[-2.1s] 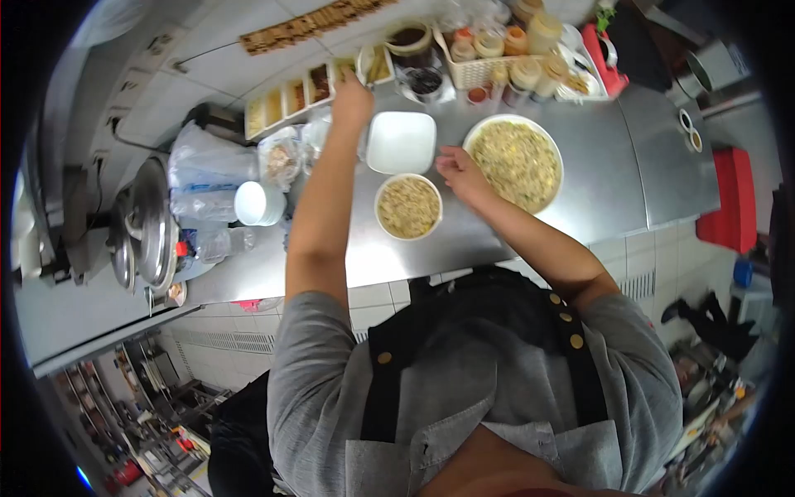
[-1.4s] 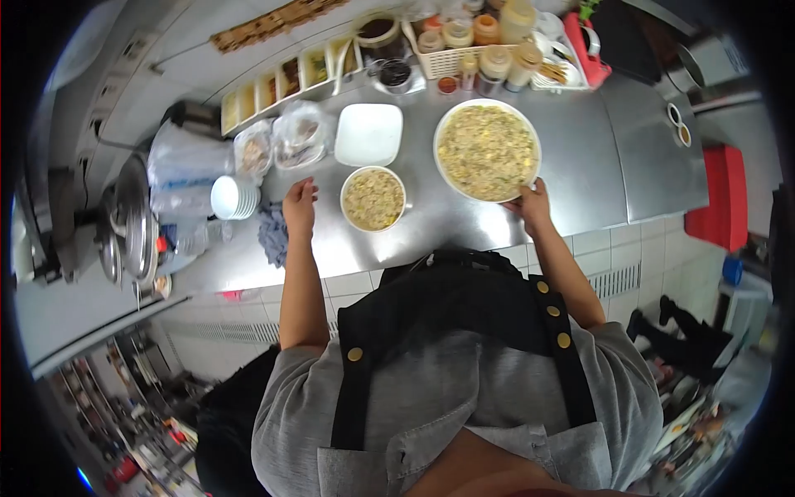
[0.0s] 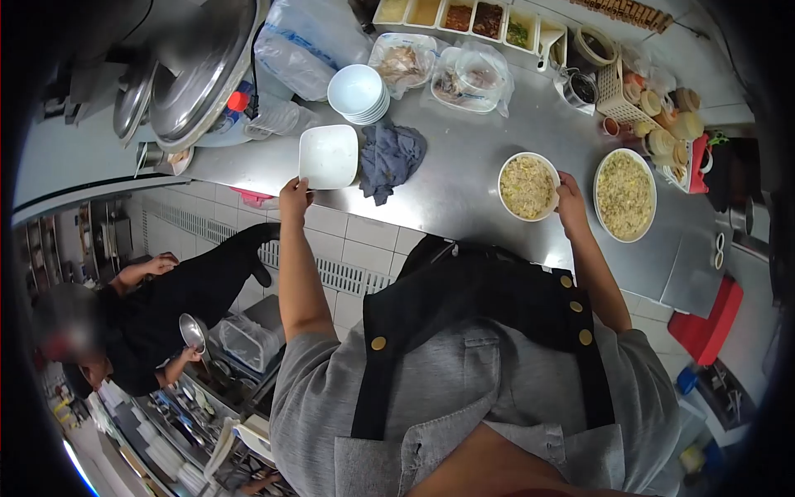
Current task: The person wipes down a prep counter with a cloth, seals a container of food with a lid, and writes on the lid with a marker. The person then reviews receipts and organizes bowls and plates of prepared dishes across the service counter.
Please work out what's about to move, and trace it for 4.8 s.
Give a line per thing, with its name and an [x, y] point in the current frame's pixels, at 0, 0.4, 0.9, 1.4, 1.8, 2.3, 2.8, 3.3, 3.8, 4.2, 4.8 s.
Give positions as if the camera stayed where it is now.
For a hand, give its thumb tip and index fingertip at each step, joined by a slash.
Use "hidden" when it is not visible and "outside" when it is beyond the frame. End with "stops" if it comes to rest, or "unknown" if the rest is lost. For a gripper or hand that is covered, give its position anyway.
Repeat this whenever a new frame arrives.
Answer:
paper takeout bowl of fried rice: [529, 186] [530, 185] [576, 222] [595, 253] [600, 250] [588, 235] [573, 226] [585, 189] [543, 176] stops
blue-gray cloth: [390, 159] [392, 150] [459, 147] [531, 96] [540, 183] [506, 188] [454, 235] [503, 175] [424, 228] [469, 200] [467, 209]
left hand: [306, 178]/[307, 181] [410, 155]/[409, 128] [483, 148]/[488, 130] [544, 92]/[544, 74] [541, 192]/[561, 194] [506, 183]/[533, 175] [445, 256]/[454, 259] [509, 179]/[516, 155] [427, 250]/[441, 243] [476, 225]/[492, 195] [477, 239]/[487, 213]
right hand: [556, 185]/[554, 173] [547, 210]/[552, 188] [588, 246]/[592, 220] [602, 276]/[609, 252] [607, 275]/[612, 248] [602, 254]/[601, 223] [590, 243]/[588, 219] [600, 213]/[603, 178] [560, 197]/[564, 173] [562, 220]/[559, 214] [567, 225]/[561, 223]

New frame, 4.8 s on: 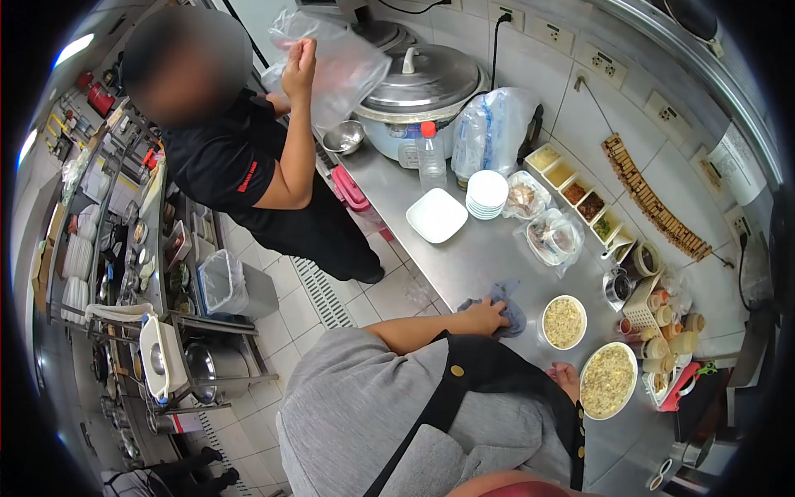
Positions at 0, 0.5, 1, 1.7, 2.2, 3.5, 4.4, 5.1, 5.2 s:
blue-gray cloth: [499, 312] [497, 312] [500, 309] [509, 296] stops
left hand: [489, 339]/[508, 326] [487, 335]/[509, 324] [489, 331]/[509, 323] [685, 229]/[691, 173] [715, 191]/[704, 139] [682, 183]/[677, 143] [529, 271]/[541, 263] unknown
right hand: [558, 366]/[553, 365] [573, 358]/[569, 359] [578, 353]/[577, 354] [573, 364]/[572, 360] [573, 382]/[572, 377] [575, 362]/[573, 359] [508, 303]/[512, 307] [541, 329]/[547, 317] [548, 335]/[554, 325]

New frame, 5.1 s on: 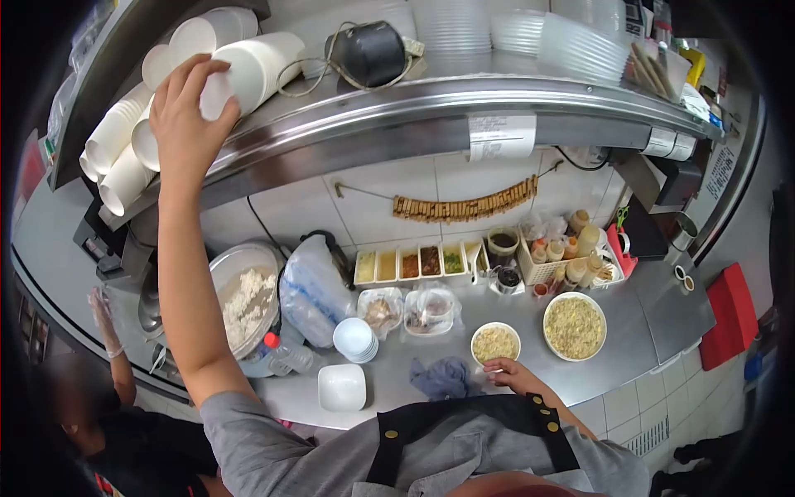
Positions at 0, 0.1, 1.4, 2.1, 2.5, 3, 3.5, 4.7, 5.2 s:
left hand: [231, 96]/[227, 62] [230, 95]/[227, 61] [615, 44]/[593, 27] [508, 47]/[505, 10] [541, 18]/[528, 6] outside outside unknown
right hand: [490, 377]/[484, 365] [499, 374]/[494, 363] [599, 358]/[597, 351] [594, 354]/[590, 347] [598, 356]/[595, 350] stops

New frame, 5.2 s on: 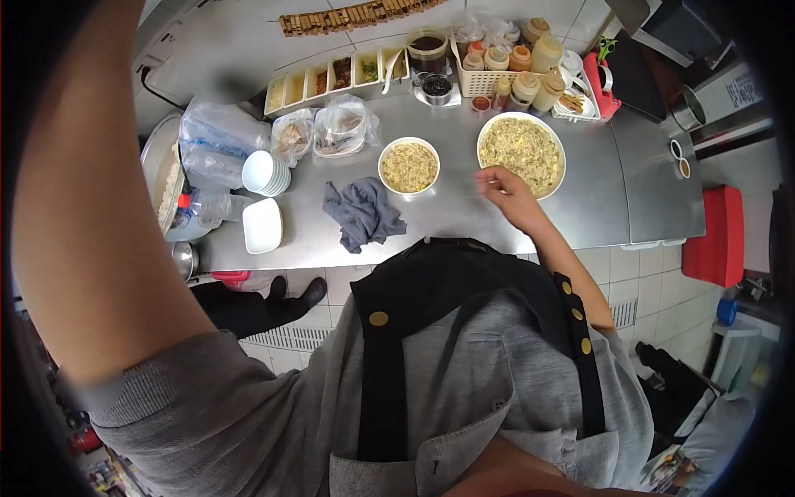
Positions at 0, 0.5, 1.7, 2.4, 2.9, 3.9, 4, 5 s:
paper takeout bowl of fried rice: [409, 166] [409, 165] [419, 165] [410, 169] [412, 171] [454, 193] [490, 195] [611, 173]
clear round plastic lid: hidden hidden [420, 164] [409, 170] [412, 172] [454, 193] [490, 195] [611, 172]

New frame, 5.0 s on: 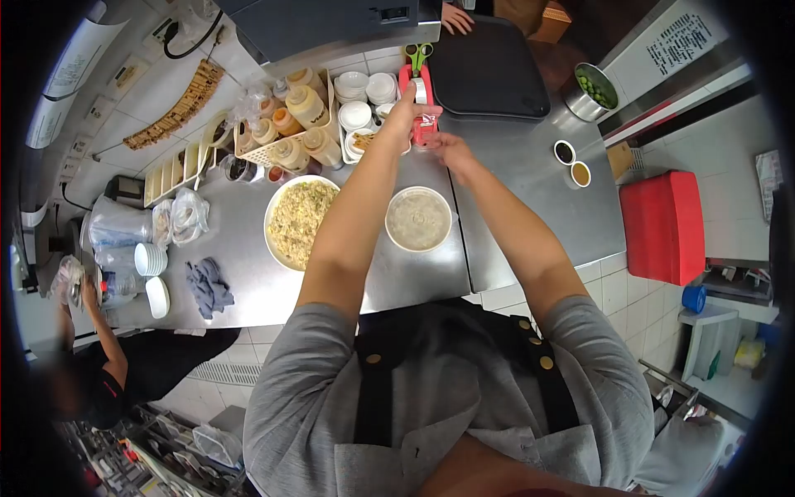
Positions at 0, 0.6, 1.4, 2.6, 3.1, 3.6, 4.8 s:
paper takeout bowl of fried rice: [419, 220] [418, 218] [416, 220] [404, 232] [404, 232] [404, 232] [403, 220]
clear round plastic lid: [419, 219] [418, 215] [416, 218] [404, 230] [404, 230] [404, 230] [402, 218]
black marker: hidden hidden hidden hidden [387, 119] [386, 161] [356, 206]
black marker cap: hidden hidden hidden hidden hidden [407, 177] [446, 210]
left hand: [410, 83]/[442, 112] [434, 224]/[452, 245] [393, 243]/[377, 237] [376, 160]/[364, 148] [382, 126]/[383, 124] [383, 144]/[373, 128] [372, 197]/[365, 208]
right hand: [429, 144]/[423, 140] [428, 141]/[438, 137] [435, 204]/[431, 206] [406, 248]/[410, 197] [391, 256]/[375, 226] [413, 174]/[416, 154] [429, 218]/[437, 215]

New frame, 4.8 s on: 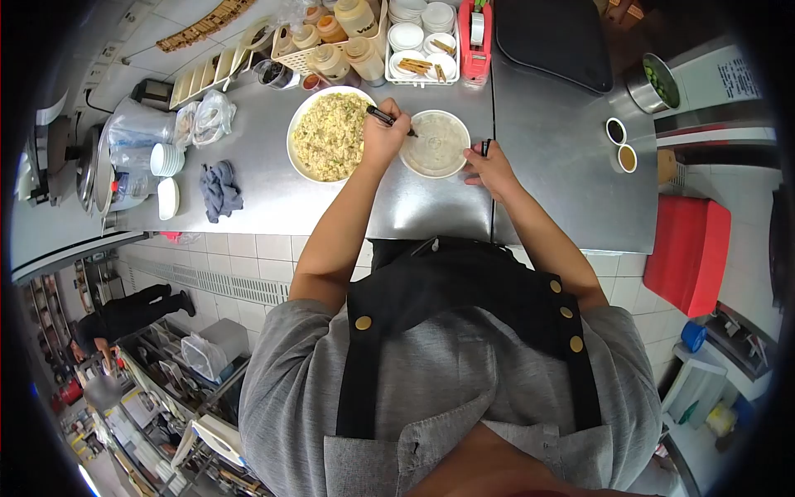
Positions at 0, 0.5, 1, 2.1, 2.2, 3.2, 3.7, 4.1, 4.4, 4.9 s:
paper takeout bowl of fried rice: [436, 145] [435, 145] [435, 146] [437, 147] [437, 147] [443, 147] [585, 171] stops
clear round plastic lid: [436, 143] [434, 142] [435, 143] [437, 145] [437, 145] [443, 145] [588, 172] stops
black marker: [389, 121] [398, 123] [405, 123] [419, 119] [427, 122] [405, 133] [359, 174] [359, 184] [255, 188] [221, 178]
left hand: [409, 114]/[398, 124] [414, 119]/[403, 125] [424, 121]/[410, 126] [438, 122]/[421, 126] [447, 126]/[428, 128] [428, 123]/[417, 134] [374, 168]/[372, 172] [366, 182]/[360, 184] [258, 199]/[250, 180] [222, 187]/[224, 177]
right hand: [464, 150]/[473, 151] [463, 151]/[472, 151] [464, 150]/[473, 150] [487, 153]/[485, 153] [484, 160]/[482, 152] [467, 158]/[484, 135] [596, 193]/[602, 183] [607, 189]/[625, 188] [511, 109]/[542, 80] unknown

